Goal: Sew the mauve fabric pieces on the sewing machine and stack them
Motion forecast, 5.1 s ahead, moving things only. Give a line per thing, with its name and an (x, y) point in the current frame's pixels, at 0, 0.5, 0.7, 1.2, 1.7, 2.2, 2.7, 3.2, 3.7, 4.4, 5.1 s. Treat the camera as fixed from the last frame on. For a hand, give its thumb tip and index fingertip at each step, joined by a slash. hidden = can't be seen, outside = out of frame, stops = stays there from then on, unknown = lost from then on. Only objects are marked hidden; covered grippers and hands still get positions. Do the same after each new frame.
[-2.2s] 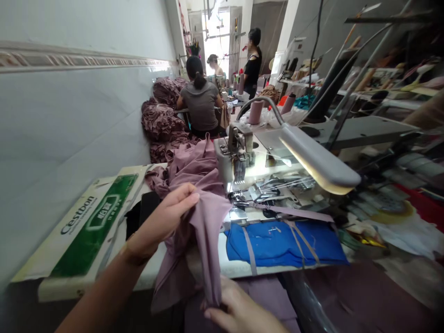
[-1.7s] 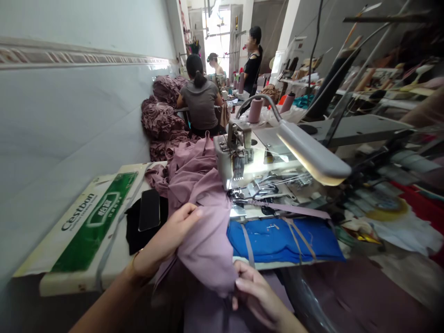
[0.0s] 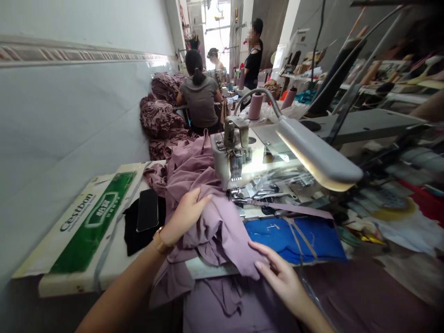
mauve fabric piece: (216, 227) (209, 211) (213, 214) (202, 200) (190, 200) (194, 165) (188, 180) (188, 180) (188, 180) hidden hidden
mauve fabric piece: (222, 305) (222, 305) (222, 305) (222, 305) (222, 305) (222, 305) (226, 321) (233, 326) (218, 323) (212, 294) (215, 281)
pile of mauve fabric: (189, 163) (189, 163) (189, 163) (189, 163) (183, 163) (183, 149) (180, 165) stops
left hand: (211, 194)/(208, 200) (210, 159)/(211, 160) (210, 186)/(218, 178) (219, 212)/(227, 209) (194, 199)/(172, 174) (167, 149)/(168, 135) (214, 286)/(220, 277) (227, 284)/(234, 289) (222, 238)/(225, 239) (221, 220)/(225, 205) (223, 223)/(239, 214)
right hand: (257, 259)/(249, 244) (241, 230)/(234, 217) (238, 223)/(233, 209) (238, 224)/(230, 213) (254, 244)/(249, 237) (255, 259)/(248, 254) (243, 292)/(238, 282) (250, 277)/(251, 283) (229, 253)/(225, 241) (235, 217)/(236, 217) (241, 262)/(244, 271)

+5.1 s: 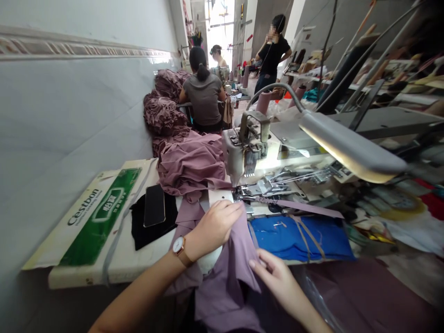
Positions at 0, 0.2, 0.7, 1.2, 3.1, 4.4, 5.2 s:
mauve fabric piece: (229, 276) (231, 275) (233, 263) (232, 259) (239, 250) (225, 227) (220, 225)
left hand: (232, 220)/(249, 211) (231, 217)/(247, 209) (228, 201)/(238, 194) (240, 286)/(256, 303) (234, 249)/(229, 264) (220, 191)/(208, 200) (204, 196)/(202, 202)
right hand: (251, 258)/(254, 267) (255, 269)/(255, 278) (258, 258)/(262, 267) (261, 261)/(265, 271) (287, 308)/(285, 322) (246, 234)/(248, 227) (261, 257)/(250, 256)

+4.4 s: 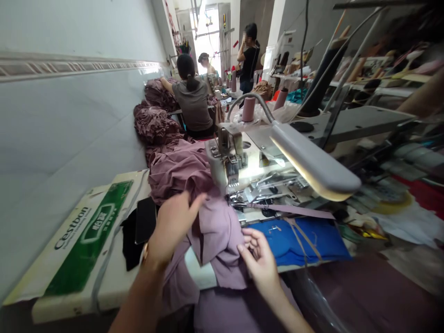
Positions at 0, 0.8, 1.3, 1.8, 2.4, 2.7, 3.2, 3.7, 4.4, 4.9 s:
mauve fabric piece: (215, 239) (210, 237) (199, 206) (193, 186) (205, 234) (224, 260) (221, 253) (219, 242) (212, 256) (220, 254)
left hand: (209, 200)/(198, 211) (192, 208)/(190, 214) (184, 174)/(182, 178) (175, 159)/(174, 159) (195, 231)/(203, 225) (224, 227)/(239, 219) (219, 216)/(231, 211) (219, 249)/(220, 264) (203, 251)/(204, 236) (215, 273)/(218, 277)
right hand: (239, 243)/(241, 235) (255, 267)/(245, 266) (240, 233)/(234, 222) (238, 222)/(232, 210) (206, 257)/(205, 255) (246, 272)/(238, 264) (245, 266)/(246, 266) (246, 256)/(247, 260) outside/(212, 314) outside/(244, 311)

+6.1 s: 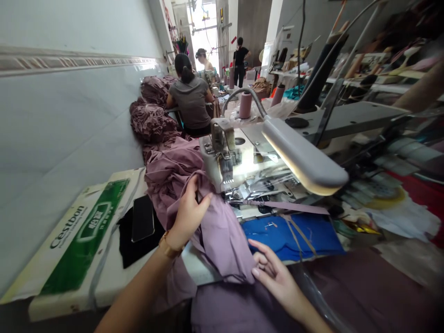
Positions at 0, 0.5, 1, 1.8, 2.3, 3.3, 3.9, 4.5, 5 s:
mauve fabric piece: (219, 233) (208, 219) (202, 211) (204, 211) (184, 196) (176, 199) stops
mauve fabric piece: hidden (227, 304) (227, 304) (227, 304) (227, 304) (243, 320) (243, 322) (205, 327) (208, 317)
right hand: (255, 266)/(249, 242) (241, 248)/(236, 248) (232, 233)/(230, 230) (249, 251)/(248, 250) (237, 223)/(228, 218) (254, 283)/(243, 269) (258, 302)/(247, 306) (234, 231)/(230, 228) (244, 230)/(240, 219)

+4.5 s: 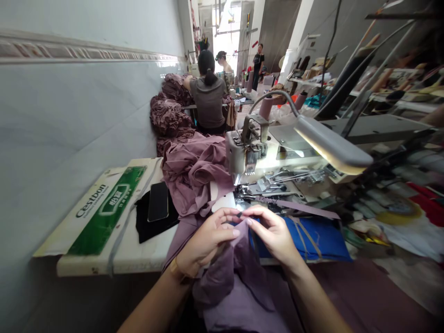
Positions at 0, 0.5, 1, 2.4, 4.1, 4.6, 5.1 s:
mauve fabric piece: (236, 273) (236, 269) (232, 269) (236, 256) (245, 259) (243, 241) (235, 229)
left hand: (242, 236)/(239, 215) (240, 223)/(238, 218) (227, 218)/(238, 212) (230, 195)/(238, 192) (235, 281)/(233, 266) (224, 246)/(226, 240) (225, 203)/(224, 198)
right hand: (248, 219)/(244, 216) (257, 220)/(253, 211) (242, 216)/(240, 207) (255, 239)/(256, 243) unknown

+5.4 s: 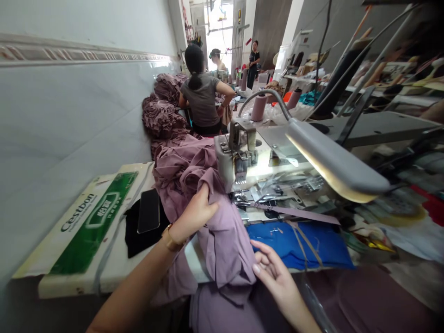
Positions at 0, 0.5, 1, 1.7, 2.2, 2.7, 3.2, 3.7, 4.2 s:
mauve fabric piece: (223, 240) (216, 223) (215, 223) (211, 220) (201, 195) (191, 189) (206, 246) (223, 252) (223, 251)
right hand: (256, 263)/(252, 244) (241, 233)/(239, 231) (242, 283)/(243, 296) (253, 254)/(249, 245) (243, 226)/(234, 218) (240, 225)/(233, 221) (215, 243)/(212, 238) (242, 238)/(241, 217) (238, 231)/(238, 212)

